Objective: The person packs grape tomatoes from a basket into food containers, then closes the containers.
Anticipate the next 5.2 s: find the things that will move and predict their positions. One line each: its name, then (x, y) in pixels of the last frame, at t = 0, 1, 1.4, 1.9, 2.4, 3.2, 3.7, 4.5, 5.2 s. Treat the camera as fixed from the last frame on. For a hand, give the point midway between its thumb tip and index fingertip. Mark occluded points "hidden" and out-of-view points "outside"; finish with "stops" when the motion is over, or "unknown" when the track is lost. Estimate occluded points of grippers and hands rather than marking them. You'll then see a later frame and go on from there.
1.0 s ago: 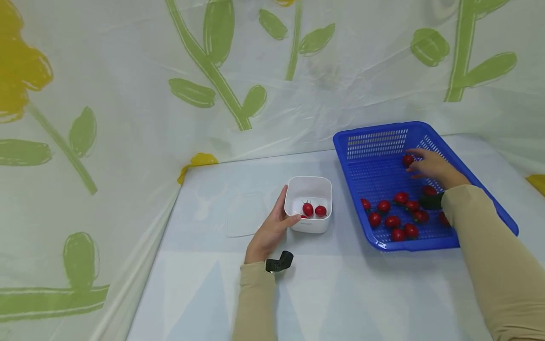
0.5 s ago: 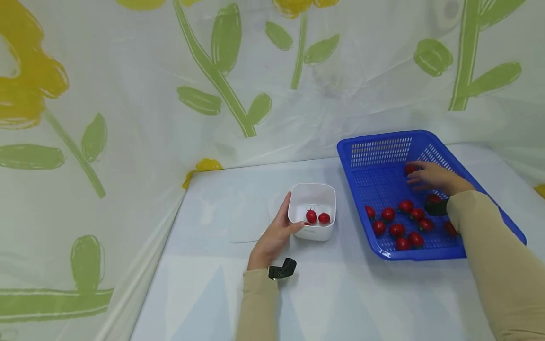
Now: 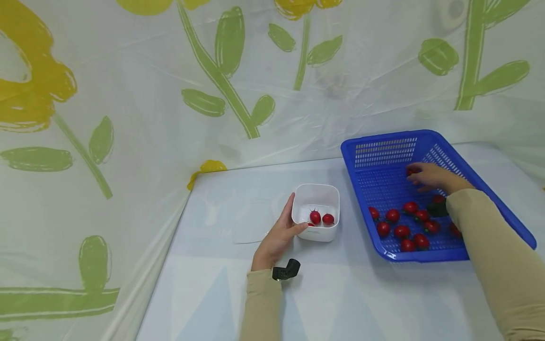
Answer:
red grape tomato: (412, 170) (411, 170) (410, 169) (405, 166) (396, 170) (367, 181) (350, 186) (324, 201) (321, 214)
right hand: (408, 173) (408, 175) (403, 174) (397, 170) (390, 171) (365, 179) (347, 185) (321, 203) (316, 209)

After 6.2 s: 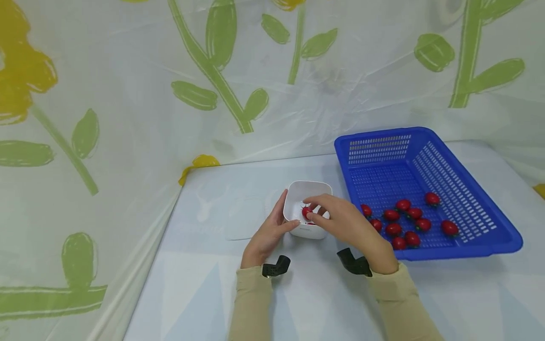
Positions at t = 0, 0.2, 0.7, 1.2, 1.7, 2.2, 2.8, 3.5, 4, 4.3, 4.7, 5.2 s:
right hand: (304, 211) (306, 210) (323, 203) (340, 205) (357, 207) (363, 206) (364, 208) (362, 208) (361, 209) (360, 209) (362, 209) (365, 205)

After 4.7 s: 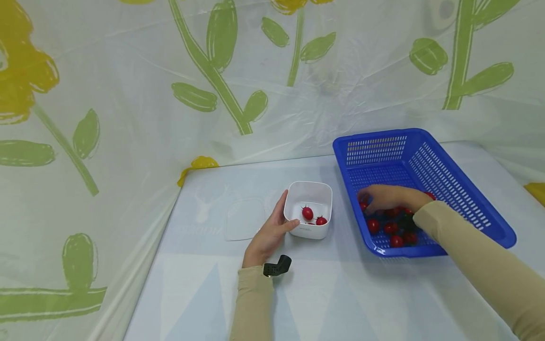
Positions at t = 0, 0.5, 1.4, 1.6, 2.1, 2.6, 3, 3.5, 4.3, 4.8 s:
red grape tomato: (364, 204) (368, 200) (364, 176) (359, 176) (346, 177) (335, 178) (319, 186) (304, 199) (297, 211) (299, 211)
right hand: (360, 208) (364, 204) (358, 179) (352, 177) (343, 174) (333, 175) (315, 184) (299, 199) (294, 211) (296, 208)

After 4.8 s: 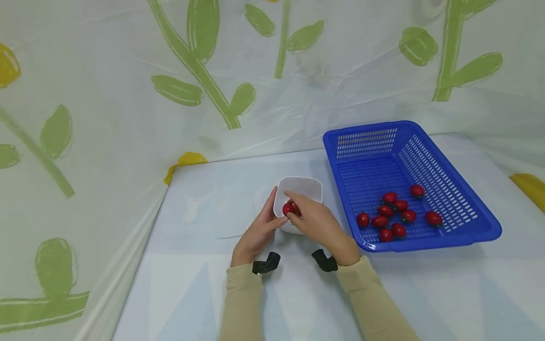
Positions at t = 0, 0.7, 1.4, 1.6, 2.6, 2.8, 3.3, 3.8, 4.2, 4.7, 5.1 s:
right hand: (285, 205) (287, 204) (287, 198) (289, 199) (309, 204) (321, 205) (350, 193) (372, 189) (381, 189) (385, 193) (384, 196)

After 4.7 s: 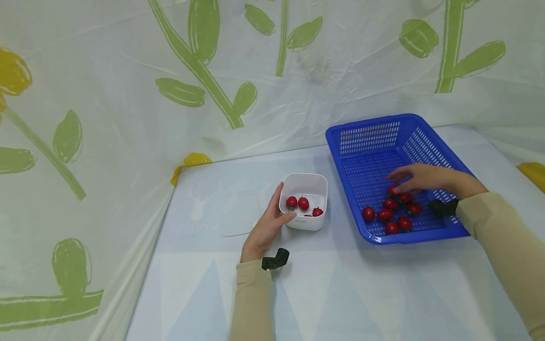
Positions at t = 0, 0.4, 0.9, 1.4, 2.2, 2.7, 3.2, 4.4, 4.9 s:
red grape tomato: (393, 190) (393, 190) (390, 189) (390, 184) (386, 176) (384, 173) (379, 162) (341, 167) (343, 166)
right hand: (390, 186) (388, 190) (388, 194) (383, 189) (382, 178) (380, 175) (373, 165) (338, 165) (341, 167)

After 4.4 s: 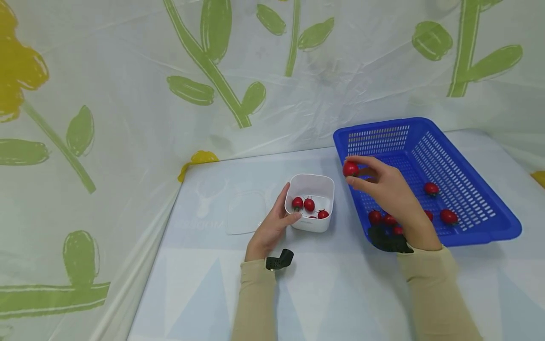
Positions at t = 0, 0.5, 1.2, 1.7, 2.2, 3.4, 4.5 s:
red grape tomato: (351, 170) (353, 171) (333, 178) (317, 188) (315, 193) (317, 205) (316, 206)
right hand: (346, 168) (349, 170) (328, 178) (312, 187) (310, 193) (307, 199) (309, 214)

